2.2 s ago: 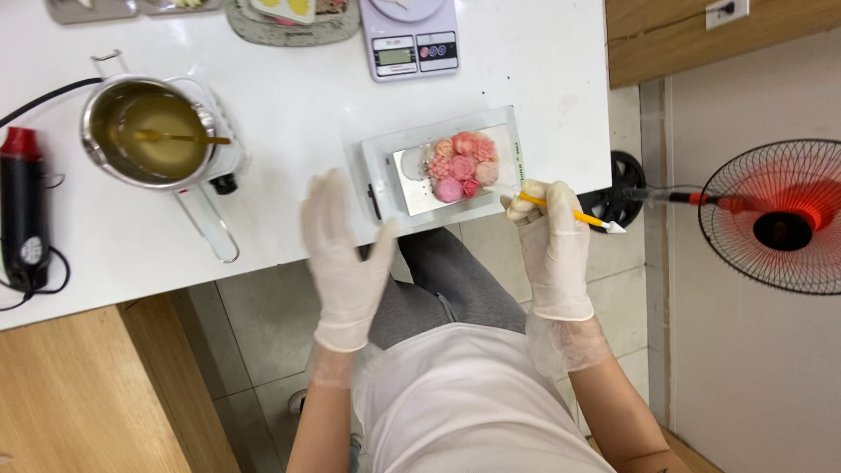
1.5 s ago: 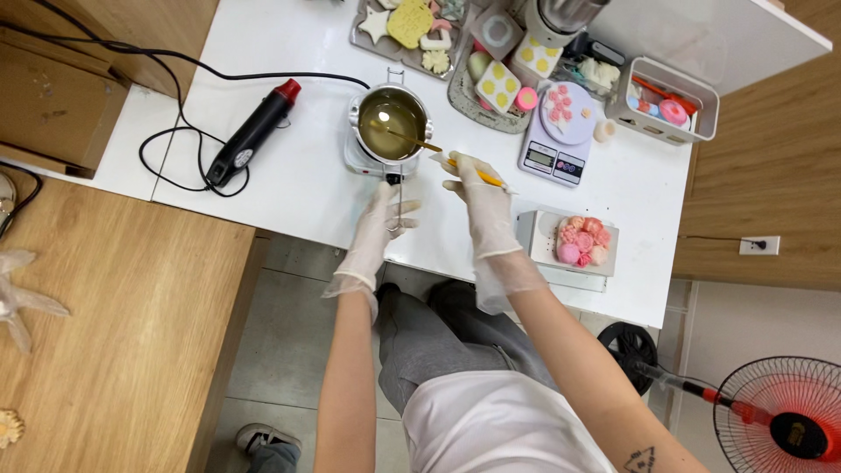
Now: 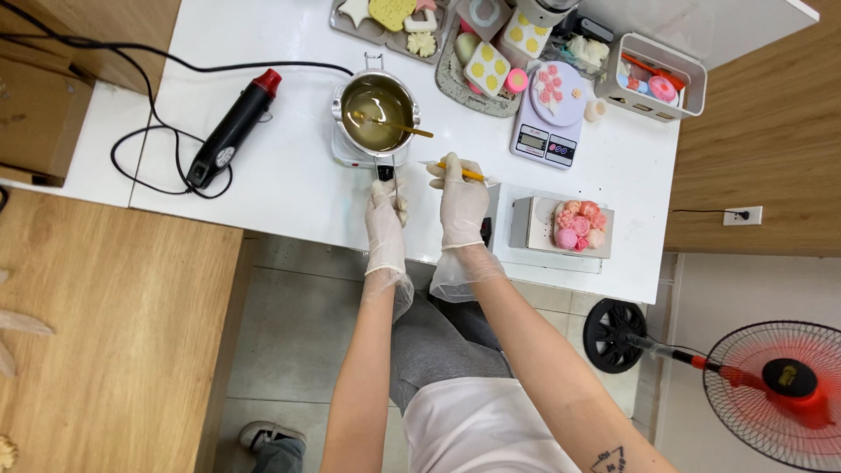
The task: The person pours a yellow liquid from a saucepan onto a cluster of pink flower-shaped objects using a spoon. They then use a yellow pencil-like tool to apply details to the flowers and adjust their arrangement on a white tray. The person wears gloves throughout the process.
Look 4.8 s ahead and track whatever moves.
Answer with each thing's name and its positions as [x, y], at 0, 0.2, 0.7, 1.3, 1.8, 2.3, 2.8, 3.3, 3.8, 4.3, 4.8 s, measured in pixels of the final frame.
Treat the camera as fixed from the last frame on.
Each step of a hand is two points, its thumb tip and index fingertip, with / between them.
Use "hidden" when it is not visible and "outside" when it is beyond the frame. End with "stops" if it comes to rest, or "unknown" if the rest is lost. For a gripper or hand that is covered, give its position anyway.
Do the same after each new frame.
yellow sculpting tool with white tips: [463, 172] [460, 201] [617, 304] [791, 266] [823, 215] [704, 203] [648, 135] [621, 70] [661, 94] stops
left hand: [376, 181]/[404, 181] [374, 184]/[403, 183] [394, 185]/[406, 185] [386, 244]/[380, 242] [531, 264]/[517, 258] [598, 243]/[573, 230] [592, 248]/[573, 232] [591, 253]/[571, 241] [601, 240]/[578, 226] [598, 243]/[582, 233] [602, 250]/[579, 240]
right hand: [451, 155]/[444, 161] [441, 193]/[436, 205] [594, 289]/[582, 287] [760, 246]/[742, 244] [797, 198]/[774, 197] [668, 222]/[673, 185] [638, 148]/[648, 142] [628, 59]/[629, 55] [682, 178]/[664, 183] [657, 214]/[634, 204] [657, 220]/[634, 210]

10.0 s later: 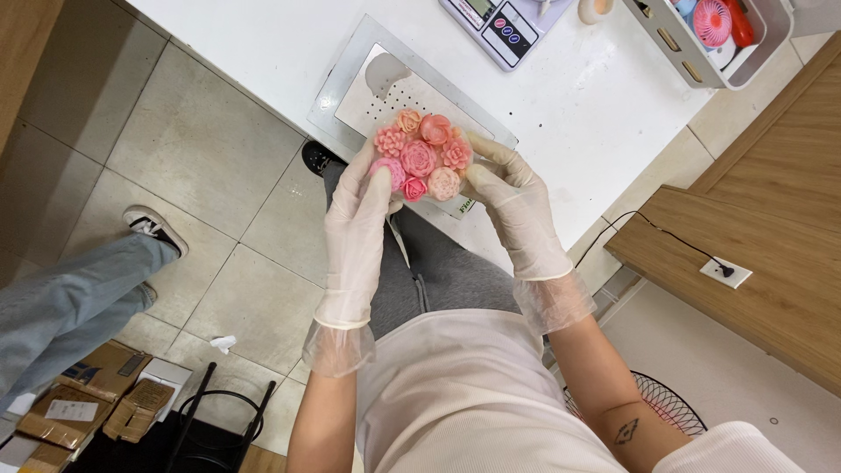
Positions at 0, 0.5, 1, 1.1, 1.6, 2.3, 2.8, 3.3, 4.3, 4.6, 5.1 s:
cluster of pink wax flowers: [419, 158] [411, 157] [412, 159] [411, 159] [410, 156] [414, 155] [417, 154] [410, 149] [410, 143] stops
left hand: [382, 171]/[376, 140] [380, 177]/[360, 132] [382, 181]/[363, 133] [383, 181]/[363, 133] [375, 181]/[358, 133] [381, 186]/[366, 127] [387, 187]/[365, 132] [373, 167]/[360, 127] [375, 155]/[374, 126] [384, 155]/[378, 118] [385, 154]/[370, 117]
right hand: [473, 168]/[467, 142] [468, 167]/[454, 134] [467, 171]/[451, 137] [467, 171]/[451, 137] [464, 168]/[459, 135] [465, 168]/[461, 132] [466, 167]/[461, 131] [462, 160]/[456, 133] [462, 158]/[456, 128] [460, 161]/[462, 126] [464, 159]/[471, 124]

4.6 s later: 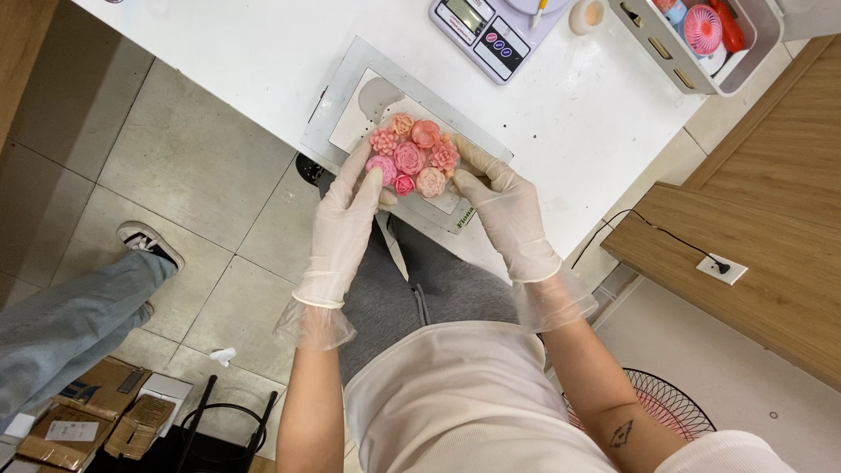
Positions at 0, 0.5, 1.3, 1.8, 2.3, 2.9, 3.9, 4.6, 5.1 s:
yellow sculpting tool with white tips: [541, 7] [541, 7] [541, 7] [541, 7] outside [586, 28] outside outside outside
left hand: [381, 173]/[374, 137] [382, 172]/[365, 136] [385, 174]/[373, 136] [367, 258]/[346, 212] outside/[633, 389] [417, 344]/[393, 240] [288, 87]/[307, 80] [324, 64]/[339, 54] [324, 53]/[354, 51]
right hand: [456, 176]/[457, 141] [459, 174]/[465, 139] [457, 178]/[461, 152] [531, 147]/[534, 125] outside [573, 52]/[593, 22] [491, 83]/[477, 67] [477, 70]/[464, 57] [495, 88]/[447, 70]

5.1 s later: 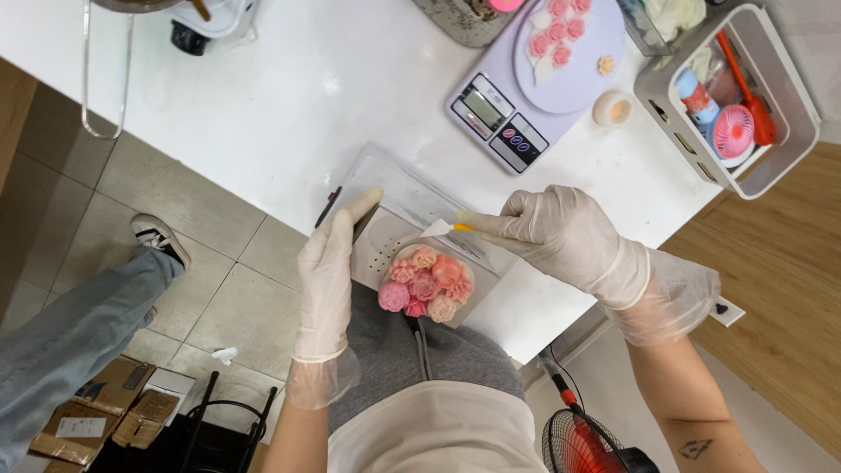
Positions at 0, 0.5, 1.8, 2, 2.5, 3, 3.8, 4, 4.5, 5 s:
yellow sculpting tool with white tips: [484, 229] [448, 239] [398, 226] [393, 225] [375, 226] [348, 223] outside outside outside [371, 263]
left hand: [344, 210]/[372, 191] [347, 209]/[375, 191] [335, 198]/[377, 185] [334, 198]/[375, 185] [326, 192]/[373, 181] [284, 185]/[355, 172] [142, 126]/[49, 67] [149, 121]/[78, 67] [158, 122]/[73, 66] [253, 226]/[267, 194]
right hand: [506, 229]/[461, 215] [501, 232]/[446, 216] [482, 199]/[414, 189] [469, 198]/[415, 185] [459, 192]/[395, 181] [434, 197]/[381, 179] outside outside outside [433, 228]/[418, 192]

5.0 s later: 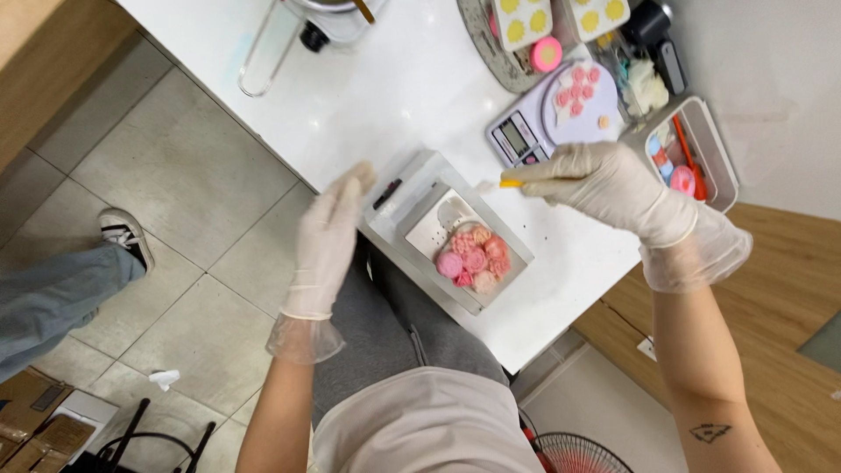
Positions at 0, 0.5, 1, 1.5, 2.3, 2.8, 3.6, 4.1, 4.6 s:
yellow sculpting tool with white tips: [528, 183] [516, 204] [507, 198] [504, 193] [499, 183] [525, 154] outside outside outside
left hand: [358, 184]/[367, 164] [427, 194]/[441, 179] [426, 195]/[440, 178] [429, 195]/[440, 180] [433, 194]/[444, 173] [418, 179]/[434, 163] [298, 125]/[321, 105] [326, 82]/[296, 24] [327, 78]/[299, 26]
right hand: [525, 195]/[512, 171] [518, 216]/[512, 197] [509, 204]/[531, 197] [503, 199]/[505, 186] [498, 191]/[500, 181] [512, 161]/[512, 141] outside outside outside

